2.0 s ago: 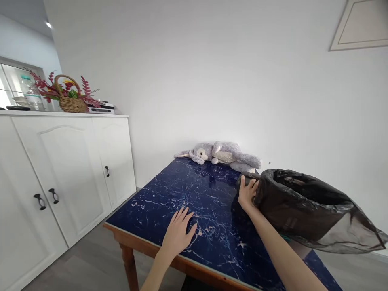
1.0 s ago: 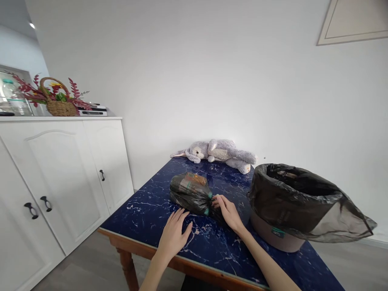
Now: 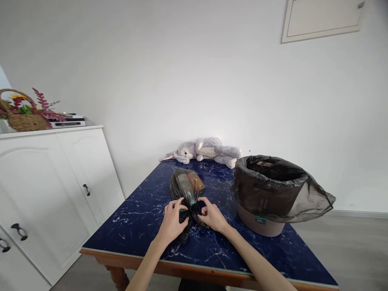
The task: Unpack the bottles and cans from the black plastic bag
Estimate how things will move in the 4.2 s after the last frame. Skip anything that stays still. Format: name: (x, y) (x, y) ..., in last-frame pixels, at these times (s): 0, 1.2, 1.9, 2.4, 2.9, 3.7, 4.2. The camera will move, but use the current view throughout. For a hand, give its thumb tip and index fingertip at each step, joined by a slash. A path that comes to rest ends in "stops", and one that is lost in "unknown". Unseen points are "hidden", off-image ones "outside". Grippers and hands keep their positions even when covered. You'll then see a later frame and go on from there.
black plastic bag: (189, 196) (194, 195) (195, 190) (190, 197) (189, 206) (187, 215) (186, 217)
left hand: (186, 216)/(186, 198) (183, 198)/(186, 204) (174, 194)/(175, 192) (164, 181)/(163, 184) (152, 182)/(153, 187) (159, 215)/(162, 212) (183, 222)/(185, 210)
right hand: (196, 214)/(196, 202) (203, 200)/(203, 200) (214, 196)/(214, 198) (209, 202)/(210, 193) (216, 200)/(215, 204) (205, 262)/(198, 269) (222, 225)/(217, 217)

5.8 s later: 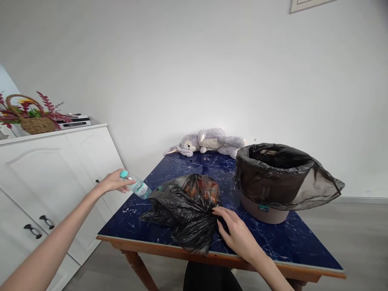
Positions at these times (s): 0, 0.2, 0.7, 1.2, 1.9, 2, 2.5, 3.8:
clear water bottle with teal cap: (137, 186) (142, 181) (140, 183) (135, 195) (138, 186) (139, 181) hidden (140, 180)
left hand: (139, 182)/(131, 175) (147, 176)/(138, 167) (145, 185)/(128, 172) (139, 219)/(127, 210) (139, 170)/(140, 174) (140, 166)/(140, 171) unknown

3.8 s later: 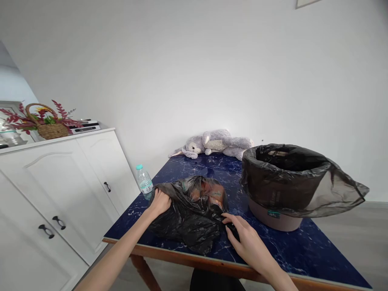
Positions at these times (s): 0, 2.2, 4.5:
black plastic bag: (189, 214) (184, 233) (204, 243)
left hand: (168, 197)/(172, 192) (134, 172)/(129, 173) outside/(184, 249)
right hand: (228, 228)/(221, 215) (229, 227)/(222, 215) (210, 213)/(206, 207)

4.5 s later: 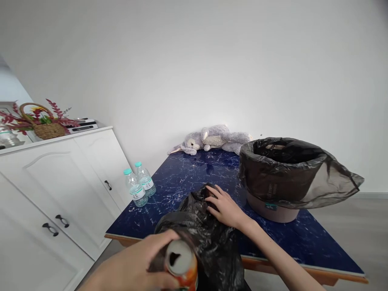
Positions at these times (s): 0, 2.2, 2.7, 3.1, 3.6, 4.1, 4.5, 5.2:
black plastic bag: (203, 237) (199, 234) (192, 231) (197, 237) (196, 243) (198, 242) (199, 243) (206, 253)
orange soda can: (181, 268) (130, 206) stops
left hand: (174, 283)/(182, 243) (211, 219)/(214, 203) unknown
right hand: (208, 208)/(204, 203) (216, 197)/(215, 195) (228, 187)/(227, 188) (227, 188)/(227, 188) (226, 189)/(226, 190) (226, 189)/(225, 190) (225, 189)/(225, 191) (230, 208)/(227, 204)

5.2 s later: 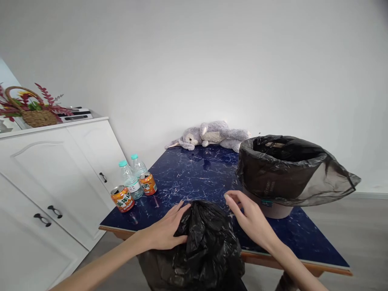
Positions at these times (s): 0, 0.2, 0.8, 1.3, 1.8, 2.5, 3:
black plastic bag: (200, 245) (200, 244) (194, 239) (194, 239) (191, 213) (194, 209) (196, 211)
left hand: (187, 239)/(190, 204) (193, 234)/(196, 202) (189, 207)/(193, 193) (203, 197)/(207, 187) (195, 208)/(198, 193) (182, 199)/(186, 192) (152, 228)/(164, 224)
right hand: (226, 202)/(223, 199) (207, 207)/(208, 199) (214, 192)/(208, 180) (203, 202)/(202, 191) (207, 198)/(209, 187) (216, 199)/(219, 189) (226, 249)/(219, 219)

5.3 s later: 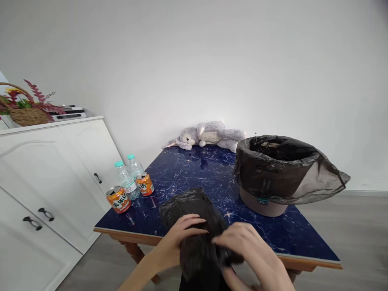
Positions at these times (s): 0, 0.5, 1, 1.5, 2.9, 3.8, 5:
black plastic bag: (195, 226) (187, 222) (178, 221) (184, 222) (192, 212) (217, 176) (227, 172)
left hand: (200, 249)/(208, 231) (195, 275)/(203, 238) (190, 249)/(194, 223) (167, 245)/(182, 229) (176, 209)/(177, 192) (166, 200)/(165, 192) (174, 210)/(174, 198)
right hand: (219, 245)/(208, 232) (186, 197)/(185, 191) (193, 216)/(184, 203) (205, 254)/(194, 221) (180, 233)/(183, 212) (208, 185)/(213, 179) (207, 206)/(209, 193)

